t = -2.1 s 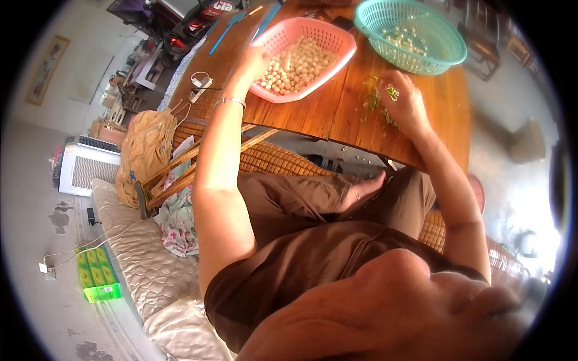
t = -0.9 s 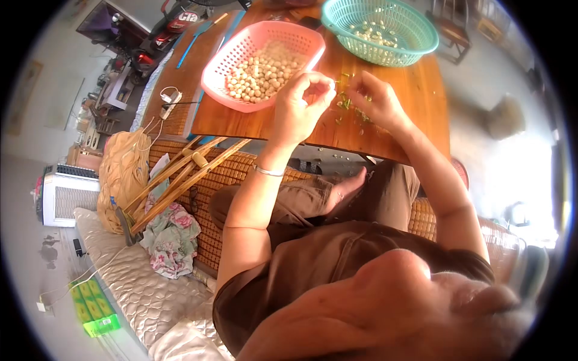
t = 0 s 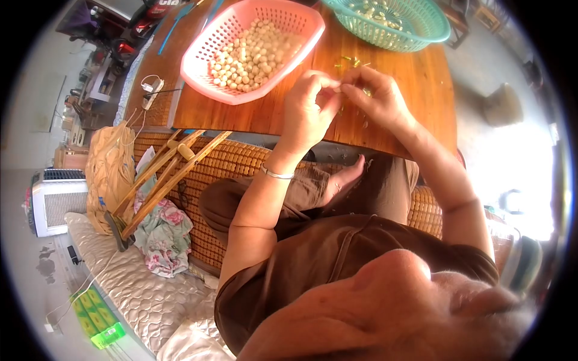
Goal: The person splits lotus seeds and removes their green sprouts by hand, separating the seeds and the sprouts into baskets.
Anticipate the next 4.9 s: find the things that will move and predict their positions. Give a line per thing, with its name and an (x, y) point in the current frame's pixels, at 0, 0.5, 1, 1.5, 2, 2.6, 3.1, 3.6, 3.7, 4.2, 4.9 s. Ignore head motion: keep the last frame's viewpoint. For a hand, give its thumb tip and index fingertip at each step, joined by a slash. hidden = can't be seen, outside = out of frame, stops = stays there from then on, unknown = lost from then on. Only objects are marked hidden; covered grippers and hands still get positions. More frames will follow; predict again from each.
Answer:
right hand: (345, 88)/(346, 84) (345, 90)/(346, 86) (347, 88)/(346, 85) (351, 87)/(352, 83) (349, 88)/(349, 81) (351, 90)/(353, 84) (352, 85)/(351, 79) (349, 90)/(352, 85) (351, 90)/(355, 84) (353, 87)/(352, 80) (356, 79)/(356, 72)

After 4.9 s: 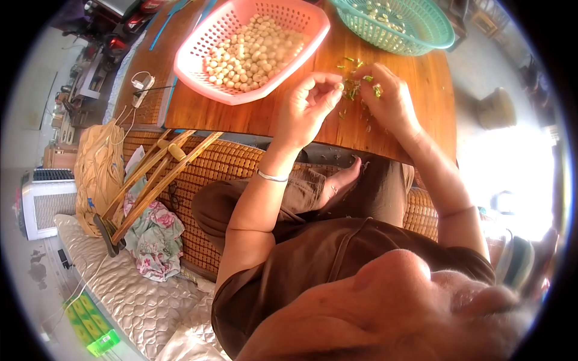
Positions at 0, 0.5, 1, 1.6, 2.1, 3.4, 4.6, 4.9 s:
pale lotus seed: (340, 86) (344, 89) (345, 90) (347, 94) (350, 96) (349, 83) (344, 90) (347, 89)
left hand: (340, 92)/(340, 82) (343, 94)/(341, 90) (343, 95)/(340, 90) (342, 101)/(342, 96) (344, 101)/(343, 96) (343, 93)/(341, 84) stops
right hand: (362, 83)/(361, 75) (351, 92)/(352, 83) (351, 93)/(350, 85) (352, 96)/(351, 93) (353, 96)/(353, 93) (359, 80)/(354, 77) (350, 89)/(350, 81) (353, 91)/(355, 85)

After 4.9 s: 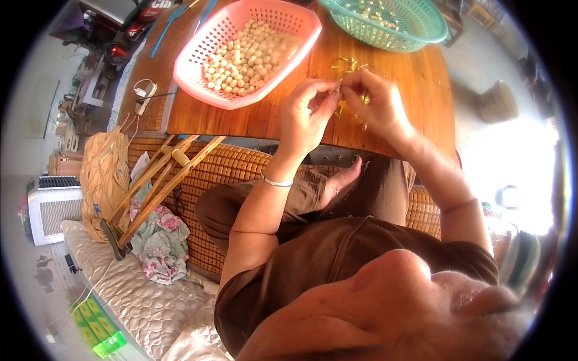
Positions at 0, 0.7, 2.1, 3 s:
pale lotus seed: (340, 89) (326, 84) hidden hidden
left hand: (337, 94)/(337, 85) (327, 87)/(325, 79) (232, 43)/(233, 41) (224, 41)/(233, 45)
right hand: (346, 91)/(347, 84) (364, 65)/(357, 61) (375, 59)/(374, 62) (363, 65)/(368, 67)

